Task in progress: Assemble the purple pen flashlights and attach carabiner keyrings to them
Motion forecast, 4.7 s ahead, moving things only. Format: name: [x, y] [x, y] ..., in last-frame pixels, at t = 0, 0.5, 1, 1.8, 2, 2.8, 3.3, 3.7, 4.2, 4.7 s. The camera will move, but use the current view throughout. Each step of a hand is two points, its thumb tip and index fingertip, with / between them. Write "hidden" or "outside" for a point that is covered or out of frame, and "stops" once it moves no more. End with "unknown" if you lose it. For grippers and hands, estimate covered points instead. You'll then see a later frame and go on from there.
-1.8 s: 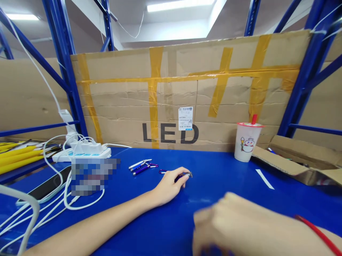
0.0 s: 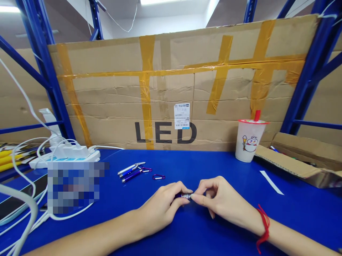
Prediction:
purple pen flashlight body: [181, 196] [179, 189] [180, 189] [183, 197] [182, 197] [180, 186] [182, 188] [182, 188] [172, 185] [172, 187]
metal flashlight end cap with ring: [191, 196] [189, 188] [188, 190] [194, 197] [193, 196] [190, 185] [190, 188] [212, 232] [212, 232] [204, 217]
left hand: [187, 198]/[191, 199] [184, 191]/[189, 190] [184, 188]/[190, 196] [186, 201]/[196, 199] [185, 200]/[194, 198] [184, 189]/[191, 188] [183, 189]/[188, 193] [182, 188]/[188, 193] [182, 182]/[180, 181] [182, 182]/[181, 182]
right hand: [188, 197]/[194, 204] [188, 188]/[189, 189] [199, 188]/[191, 190] [191, 197]/[195, 197] [191, 198]/[196, 199] [190, 187]/[192, 185] [193, 189]/[189, 187] [189, 194]/[188, 196] [196, 238]/[193, 222] [191, 229]/[190, 219]

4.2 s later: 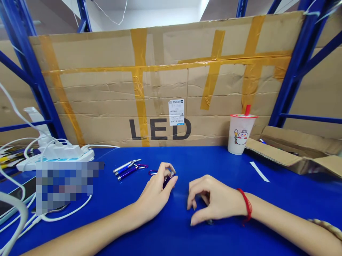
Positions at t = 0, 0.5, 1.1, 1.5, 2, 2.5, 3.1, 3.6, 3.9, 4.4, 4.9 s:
purple pen flashlight body: [167, 179] [167, 181] [168, 182] [170, 180] [170, 180] [171, 181] [171, 180] [172, 180] [173, 181] [177, 181] [180, 186]
metal flashlight end cap with ring: [210, 222] [201, 208] [192, 195] [187, 188] [190, 180] [189, 179] [189, 178] [190, 171] [189, 175] [186, 178] [189, 183]
left hand: [177, 175]/[175, 175] [177, 176]/[176, 176] [177, 178]/[177, 177] [177, 177]/[180, 176] [178, 178]/[181, 176] [179, 178]/[182, 177] [179, 178]/[183, 177] [180, 180]/[184, 178] [180, 180]/[185, 179] [181, 181]/[186, 182] [183, 187]/[188, 190]
right hand: [191, 226]/[188, 212] [186, 218]/[185, 209] [185, 192]/[175, 191] [184, 192]/[179, 187] [187, 184]/[181, 174] [187, 182]/[179, 174] [189, 181]/[182, 169] [188, 174]/[184, 166] [186, 176]/[183, 174] [188, 176]/[185, 178] [186, 182]/[190, 185]

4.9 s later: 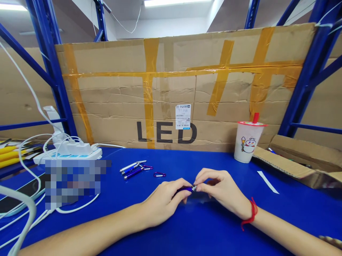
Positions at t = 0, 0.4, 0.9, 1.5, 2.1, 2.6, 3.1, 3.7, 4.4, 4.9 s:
purple pen flashlight body: [185, 189] [186, 193] [185, 194] [183, 191] [181, 183] [182, 184] [185, 190] [184, 190] [182, 190] [181, 187]
metal flashlight end cap with ring: [194, 188] [194, 193] [192, 195] [192, 192] [189, 183] [190, 185] [192, 192] [192, 191] [190, 190] [189, 186]
left hand: [189, 190]/[193, 194] [188, 194]/[192, 199] [187, 196]/[192, 199] [188, 194]/[194, 194] [185, 185]/[191, 186] [185, 184]/[190, 191] [187, 192]/[191, 197] [188, 193]/[193, 194] [187, 192]/[189, 193] [186, 189]/[190, 187]
right hand: [192, 186]/[195, 189] [190, 193]/[197, 195] [189, 201]/[198, 201] [186, 193]/[198, 199] [188, 183]/[192, 190] [195, 186]/[191, 185] [194, 191]/[193, 191] [195, 188]/[195, 192] [190, 188]/[193, 194] [189, 184]/[192, 190]

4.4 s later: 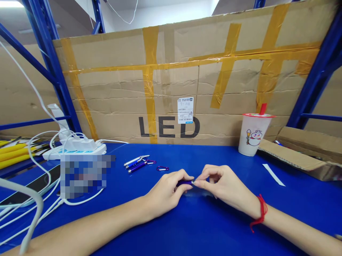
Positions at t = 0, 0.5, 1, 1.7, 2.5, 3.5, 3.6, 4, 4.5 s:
left hand: [190, 185]/[192, 185] [189, 182]/[192, 180] [192, 186]/[197, 183] [188, 178]/[193, 179] [190, 182]/[194, 190] [189, 179]/[195, 183] [190, 180]/[195, 183] [192, 184]/[194, 191] [191, 184]/[198, 182]
right hand: [193, 180]/[196, 186] [192, 176]/[195, 182] [194, 183]/[200, 186] [200, 181]/[194, 182] [196, 182]/[195, 181] [199, 180]/[195, 180] [199, 179]/[195, 179] [196, 181]/[197, 183] [192, 180]/[199, 188]

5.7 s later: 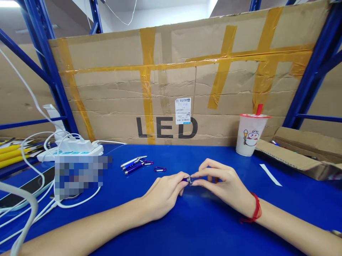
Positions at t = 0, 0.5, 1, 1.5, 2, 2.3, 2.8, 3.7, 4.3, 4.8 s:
purple pen flashlight body: [184, 180] [186, 182] [186, 186] [185, 185] [185, 187] [185, 186] [183, 185] [182, 183] [185, 187] [184, 182]
metal flashlight end cap with ring: [190, 181] [193, 181] [193, 186] [193, 185] [193, 189] [192, 186] [191, 185] [190, 182] [194, 187] [191, 181]
left hand: [184, 182]/[190, 186] [187, 184]/[192, 186] [187, 187]/[189, 194] [187, 187]/[193, 188] [187, 189]/[195, 187] [185, 187]/[193, 185] [184, 186]/[186, 190] [186, 185]/[189, 183] [190, 193]/[198, 185] [187, 186]/[193, 184]
right hand: [194, 181]/[191, 178] [194, 182]/[192, 181] [192, 187]/[194, 188] [191, 186]/[194, 186] [191, 189]/[195, 191] [191, 187]/[198, 192] [191, 185]/[199, 191] [189, 181]/[196, 187] [191, 188]/[200, 190] [190, 181]/[194, 177]

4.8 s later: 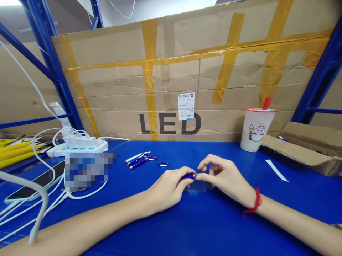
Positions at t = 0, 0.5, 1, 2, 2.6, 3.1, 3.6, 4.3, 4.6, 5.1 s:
metal flashlight end cap with ring: [195, 175] [196, 179] [196, 182] [194, 178] [194, 173] [196, 180] [195, 181] [194, 181] stops
left hand: [191, 180]/[198, 178] [192, 181]/[196, 186] [191, 184]/[195, 187] [191, 182]/[190, 183] [190, 176]/[194, 172] [191, 180]/[197, 185] [190, 183]/[194, 184] [191, 184]/[191, 184] [190, 182]/[192, 182] [191, 181]/[195, 179]
right hand: [194, 175]/[198, 172] [202, 176]/[198, 178] [197, 181]/[200, 182] [192, 175]/[203, 184] [196, 174]/[196, 171] [198, 178]/[198, 179] [195, 180]/[199, 182] [193, 179]/[201, 186] [192, 178]/[199, 184] [193, 178]/[199, 182]

